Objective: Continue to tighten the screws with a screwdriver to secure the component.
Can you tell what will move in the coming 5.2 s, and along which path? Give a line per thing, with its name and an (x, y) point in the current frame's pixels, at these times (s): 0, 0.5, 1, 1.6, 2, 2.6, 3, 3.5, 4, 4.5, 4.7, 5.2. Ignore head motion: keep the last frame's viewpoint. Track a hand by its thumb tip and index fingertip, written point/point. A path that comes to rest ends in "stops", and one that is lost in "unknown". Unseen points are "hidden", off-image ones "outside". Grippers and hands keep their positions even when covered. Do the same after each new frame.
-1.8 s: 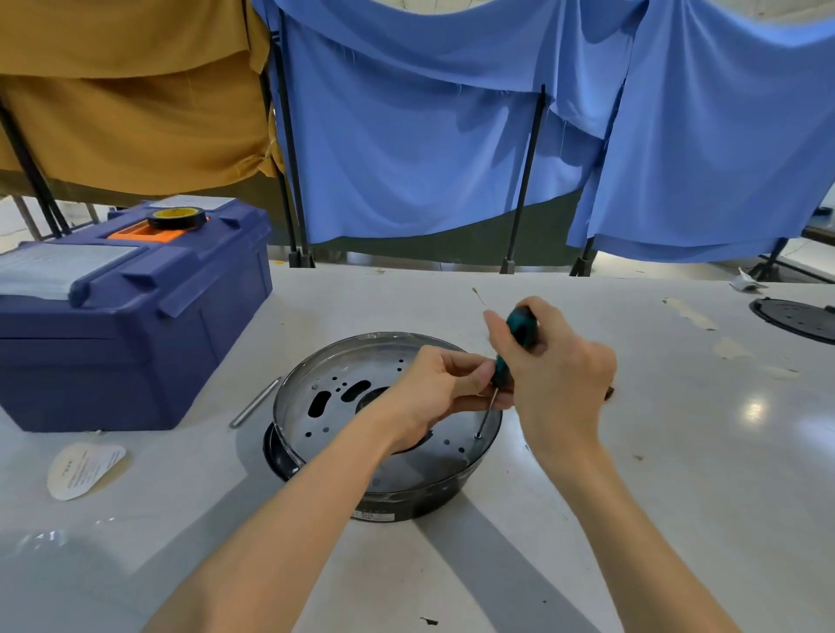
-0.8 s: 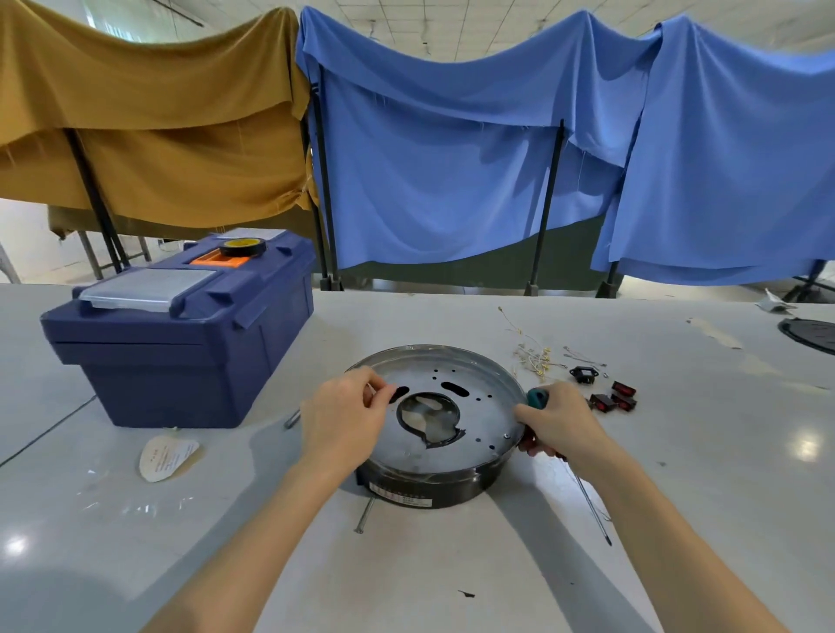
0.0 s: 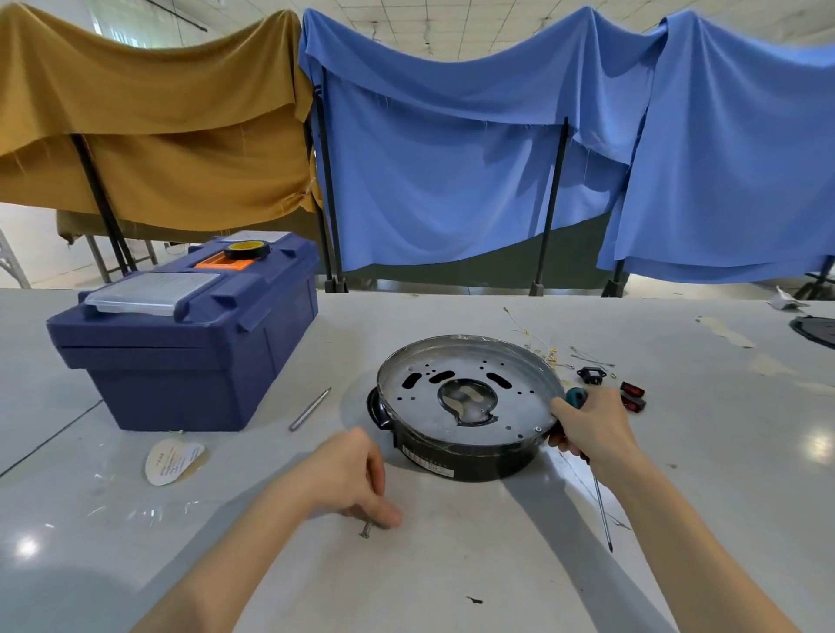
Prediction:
teal-handled screwdriver: (590, 461) (602, 469) (579, 490) (575, 452) (557, 444) (552, 450) (552, 452) (552, 454) stops
round black metal cooker base: (467, 406) (460, 413) (436, 418) (409, 428) stops
long silver screw: (367, 526) (338, 510) (409, 456) (482, 402) (487, 408) hidden hidden hidden hidden (489, 408) stops
left hand: (397, 521)/(377, 497) (373, 491)/(379, 483) (439, 398)/(443, 399) (476, 394)/(487, 384) (471, 397)/(497, 387) (480, 399)/(503, 383) (499, 405)/(494, 388) (498, 396)/(496, 399) (493, 403)/(493, 406) (482, 393)/(486, 399) (494, 396)/(499, 403) (485, 393)/(486, 398)
right hand: (562, 413)/(561, 423) (554, 392)/(561, 422) (525, 419)/(538, 447) (511, 406)/(520, 427) (502, 387)/(501, 409) (504, 393)/(508, 415) (503, 392)/(508, 415) (501, 390)/(504, 420) stops

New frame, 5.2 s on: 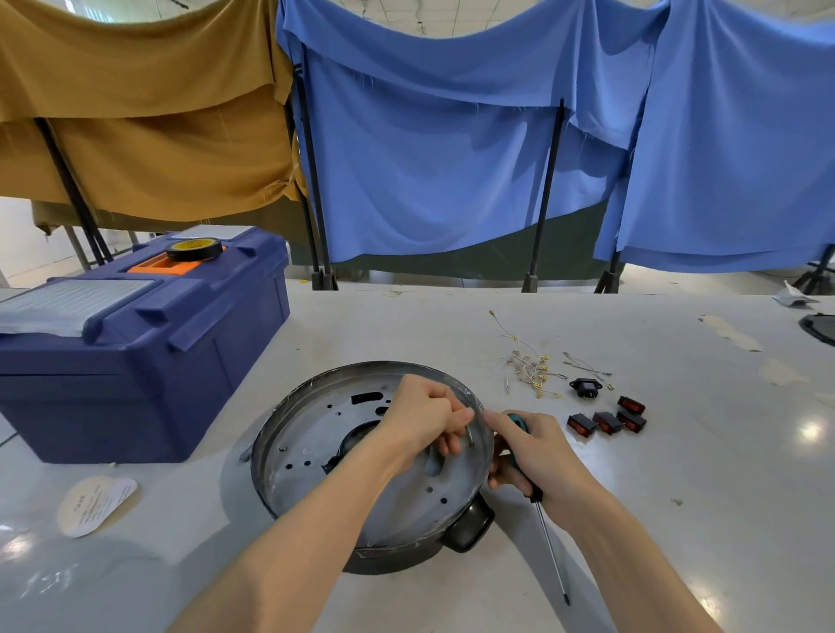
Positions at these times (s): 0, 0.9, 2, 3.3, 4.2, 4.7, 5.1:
left hand: (464, 416)/(464, 425) (460, 401)/(463, 416) (471, 420)/(473, 431) (466, 410)/(459, 431) (482, 421)/(469, 431) (546, 489)/(482, 464) (496, 475)/(471, 444)
right hand: (482, 411)/(482, 445) (480, 412)/(481, 442) (479, 410)/(486, 443) (482, 412)/(489, 446) (491, 407)/(478, 438) (495, 430)/(488, 453) (495, 433)/(489, 456)

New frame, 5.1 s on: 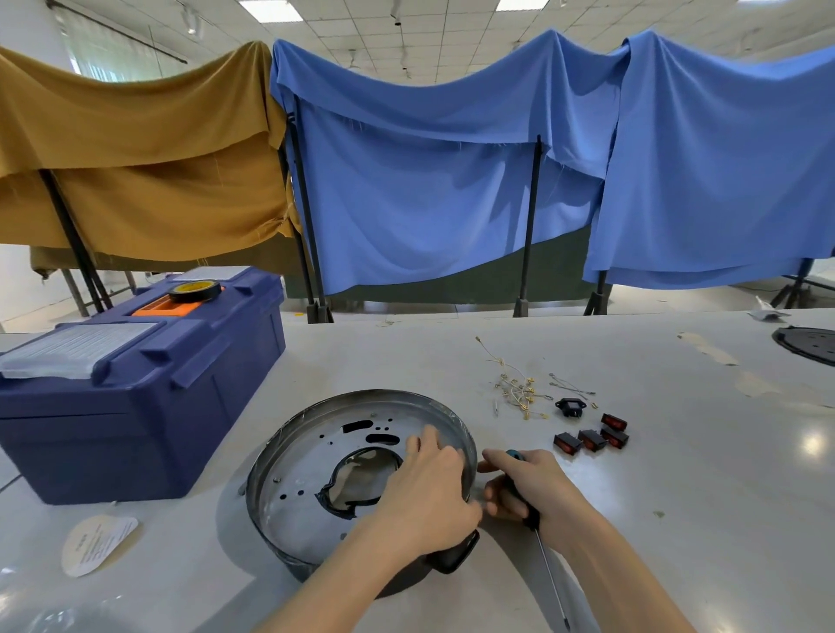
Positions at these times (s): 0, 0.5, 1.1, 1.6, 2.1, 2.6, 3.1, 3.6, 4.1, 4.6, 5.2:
teal-handled screwdriver: (534, 523) (529, 527) (530, 528) (534, 521) (502, 505) (476, 488) (490, 488) (513, 473) (502, 448) (467, 422) (470, 419)
round black metal cooker base: (361, 488) (353, 484) (352, 484) (332, 450) (340, 410) (309, 405) (320, 420) (346, 423) (353, 411) (372, 395) (381, 398)
left hand: (483, 495)/(460, 466) (465, 476)/(452, 461) (463, 481)/(449, 459) (433, 414)/(414, 418) (364, 331)/(368, 335) (277, 339)/(295, 338) (240, 368)/(265, 359) (263, 404)/(282, 402) (279, 365)/(309, 362) (357, 344)/(368, 335) (376, 349)/(382, 338)
right hand: (483, 454)/(478, 478) (472, 478)/(479, 488) (474, 482)/(484, 484) (482, 471)/(478, 479) (450, 476)/(461, 474) (431, 449)/(436, 451) (434, 430)/(443, 439) (464, 402)/(469, 414) (453, 375)/(448, 380) (428, 336)/(428, 358) (435, 341)/(436, 355)

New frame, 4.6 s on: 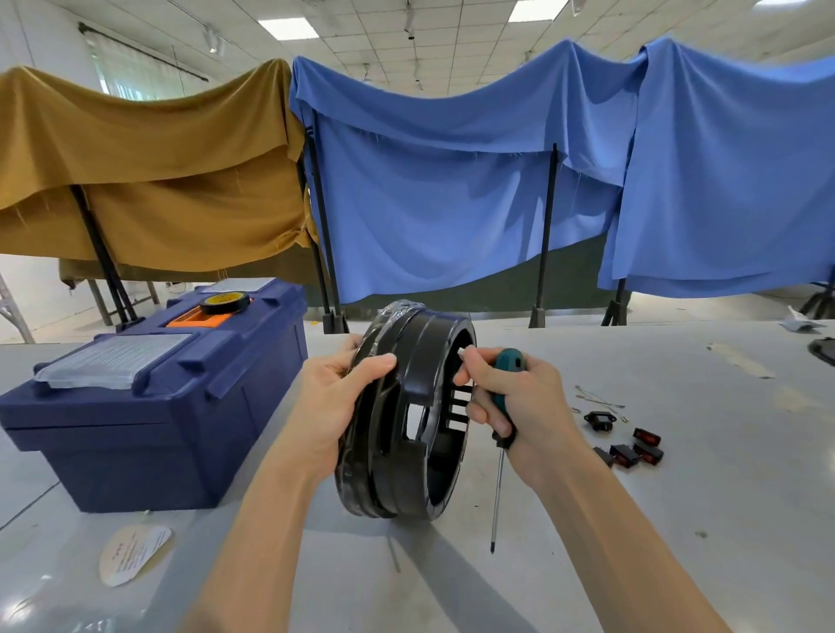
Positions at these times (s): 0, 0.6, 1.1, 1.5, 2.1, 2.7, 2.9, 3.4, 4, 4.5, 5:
teal-handled screwdriver: (504, 440) (506, 437) (505, 451) (529, 465) (570, 562) (571, 547) (571, 542) (579, 528) (568, 513) (615, 455) (579, 458)
round black metal cooker base: (406, 411) (415, 415) (410, 414) (409, 415) (408, 468) (411, 476) (412, 477) (414, 480) (415, 479) (430, 523) (436, 570)
long silver screw: hidden hidden hidden hidden hidden hidden hidden hidden (497, 503) (530, 528) (537, 525)
left hand: (389, 359)/(399, 350) (410, 365)/(414, 353) (418, 365)/(421, 356) (430, 368)/(433, 376) (493, 502)/(466, 505) (480, 532)/(481, 513) (483, 531)/(474, 518) (482, 528)/(467, 516) (481, 516)/(498, 453) (529, 558)/(484, 507) (572, 560)/(494, 520)
right hand: (462, 351)/(462, 374) (468, 356)/(469, 371) (472, 368)/(469, 365) (474, 384)/(474, 380) (517, 512)/(514, 501) (524, 496)/(532, 485) (534, 496)/(509, 492) (542, 487)/(520, 485) (515, 460)/(498, 452) (551, 370)/(562, 401) (608, 352)/(597, 408)

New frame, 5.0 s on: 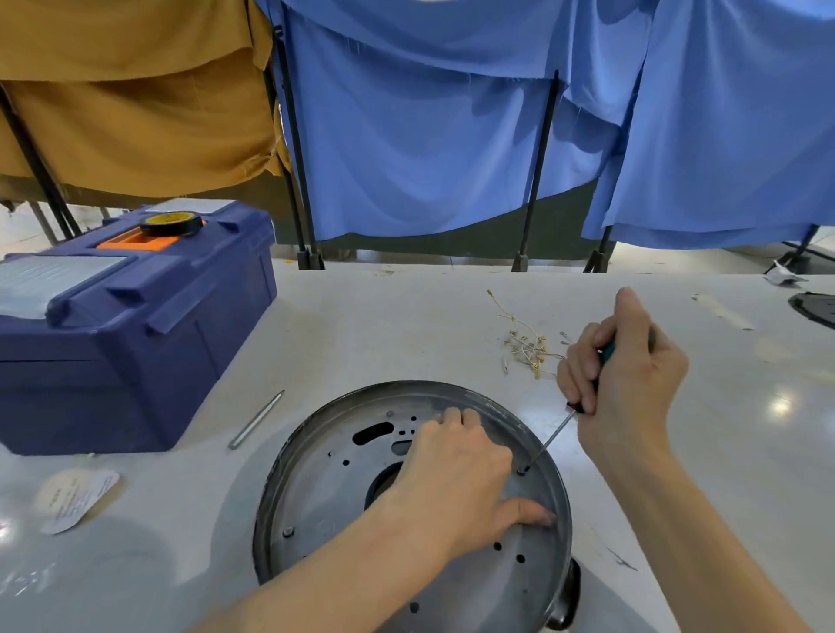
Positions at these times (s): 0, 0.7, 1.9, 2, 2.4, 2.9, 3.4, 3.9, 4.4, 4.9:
teal-handled screwdriver: (575, 406) (573, 408) (549, 399) (549, 402) (551, 406) (554, 396) (536, 394) (545, 400) (528, 397) (542, 403)
left hand: (556, 507)/(475, 465) (557, 508)/(475, 469) (553, 514)/(488, 448) (555, 513)/(503, 434) (553, 439)/(519, 413) (566, 400)/(564, 388) (552, 399)/(553, 376) (556, 407)/(565, 407) (548, 397)/(555, 391) (547, 392)/(568, 409)
right hand: (620, 291)/(603, 352) (610, 299)/(587, 360) (574, 314)/(538, 329) (569, 319)/(539, 325) (507, 330)/(573, 341) (526, 332)/(585, 345) (508, 341)/(530, 322) (520, 332)/(541, 344) (512, 340)/(512, 322) (547, 328)/(535, 306)

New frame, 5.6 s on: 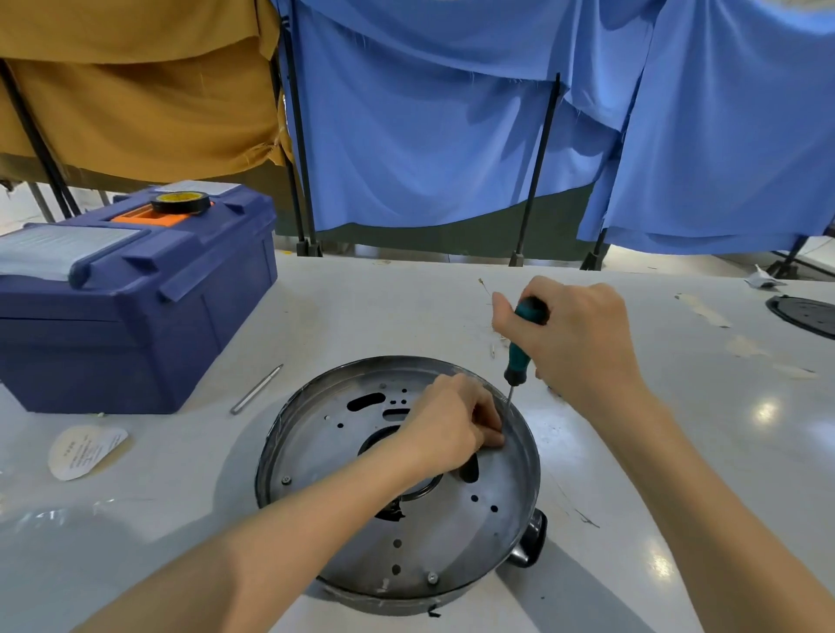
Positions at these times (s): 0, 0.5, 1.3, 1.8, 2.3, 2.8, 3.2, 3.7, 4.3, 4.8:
teal-handled screwdriver: (515, 373) (542, 378) (517, 375) (517, 375) (509, 363) (522, 368) (529, 368) (517, 374) (508, 402) (520, 364)
left hand: (503, 437)/(500, 432) (518, 429)/(513, 423) (511, 436)/(507, 432) (511, 435)/(504, 430) (520, 349)/(527, 353) (524, 373)/(539, 376) (527, 378)/(540, 379) (484, 448)/(493, 430) (515, 397)/(513, 381) (512, 367)/(529, 370)
right hand: (492, 295)/(531, 322) (549, 292)/(594, 349) (484, 311)/(536, 326) (491, 313)/(541, 335) (493, 315)/(508, 313) (493, 317)/(539, 329) (499, 257)/(526, 318) (503, 270)/(541, 318) (543, 284)/(534, 318) (505, 244)/(513, 317)

